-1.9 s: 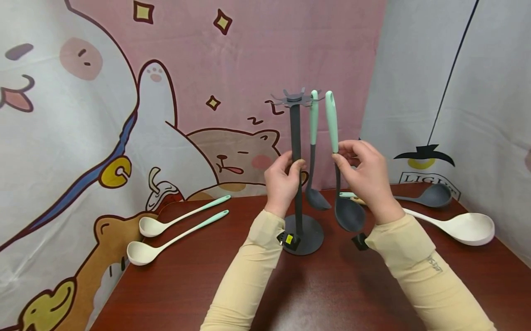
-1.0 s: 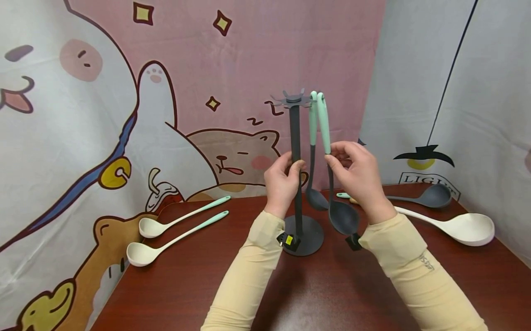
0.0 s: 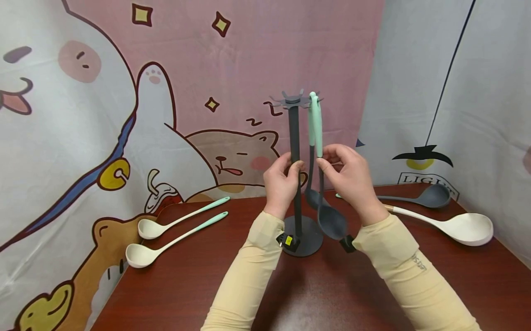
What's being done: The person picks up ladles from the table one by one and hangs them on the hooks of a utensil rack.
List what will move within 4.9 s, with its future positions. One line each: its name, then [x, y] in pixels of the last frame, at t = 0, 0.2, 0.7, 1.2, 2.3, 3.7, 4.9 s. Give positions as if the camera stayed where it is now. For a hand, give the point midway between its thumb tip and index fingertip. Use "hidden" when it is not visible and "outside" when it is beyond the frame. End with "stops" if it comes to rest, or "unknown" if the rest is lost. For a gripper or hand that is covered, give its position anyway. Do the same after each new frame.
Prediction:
gray spoon with mint handle: [321, 169] [320, 169] [317, 169] [316, 167] [318, 158] stops
right hand: [323, 157] [321, 158] [320, 158] [321, 159] [327, 170] [351, 196] [368, 200]

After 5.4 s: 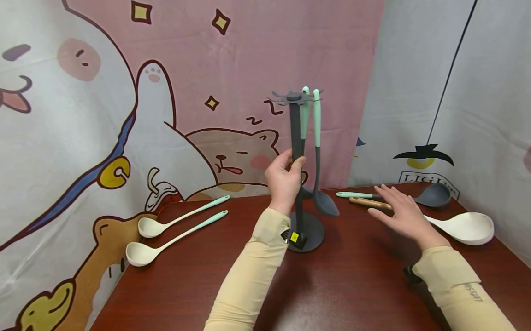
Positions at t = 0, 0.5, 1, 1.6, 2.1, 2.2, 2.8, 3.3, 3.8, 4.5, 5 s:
white ladle with wooden handle: [426, 218] [426, 218] [426, 218] [426, 218] [426, 218] [426, 218] [426, 218] [413, 214] [415, 215] [415, 215] [410, 210]

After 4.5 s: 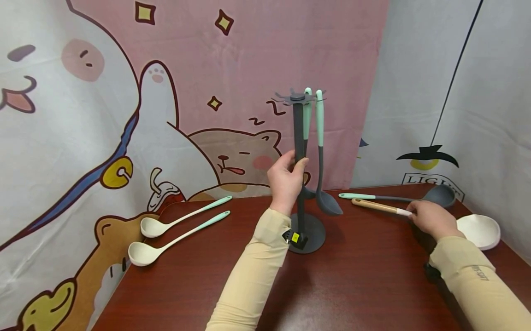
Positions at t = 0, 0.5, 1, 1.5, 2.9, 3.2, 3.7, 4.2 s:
white ladle with wooden handle: [421, 217] [417, 212] [410, 207] [400, 202] [383, 190] [379, 184] [371, 176] [363, 170]
right hand: [415, 217] [413, 211] [405, 204] [398, 200] [386, 188] [383, 184] [375, 179] [367, 174]

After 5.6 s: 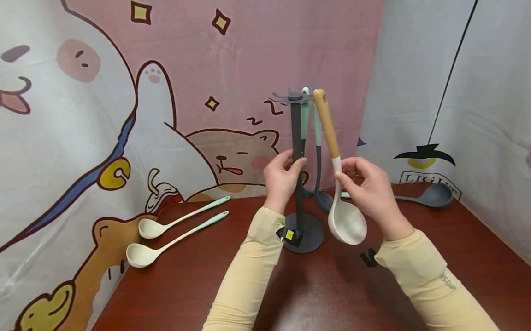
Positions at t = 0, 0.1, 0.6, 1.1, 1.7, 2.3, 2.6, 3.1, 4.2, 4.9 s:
right hand: [339, 171] [337, 172] [333, 172] [332, 173] [333, 172] [335, 179] [338, 182] [345, 188] [360, 193] [371, 193]

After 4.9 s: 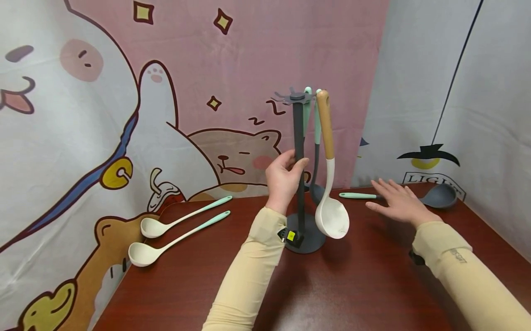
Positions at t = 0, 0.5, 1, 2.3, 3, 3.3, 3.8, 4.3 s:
gray ladle with mint handle: [381, 196] [381, 196] [381, 196] hidden [399, 196] stops

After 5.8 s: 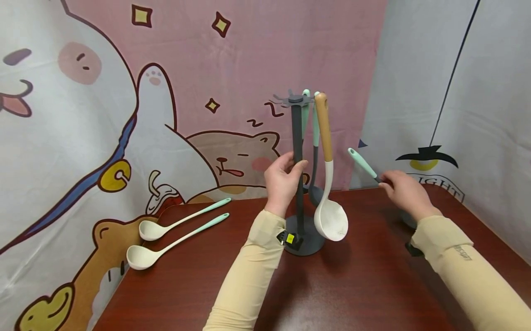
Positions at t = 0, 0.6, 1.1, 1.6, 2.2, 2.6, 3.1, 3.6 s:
gray ladle with mint handle: [382, 184] [382, 183] [380, 177] [377, 173] [364, 169] [356, 170] [342, 172] [331, 176]
right hand: [385, 186] [384, 180] [383, 175] [381, 172] [370, 171] [362, 173] [347, 175] [333, 177]

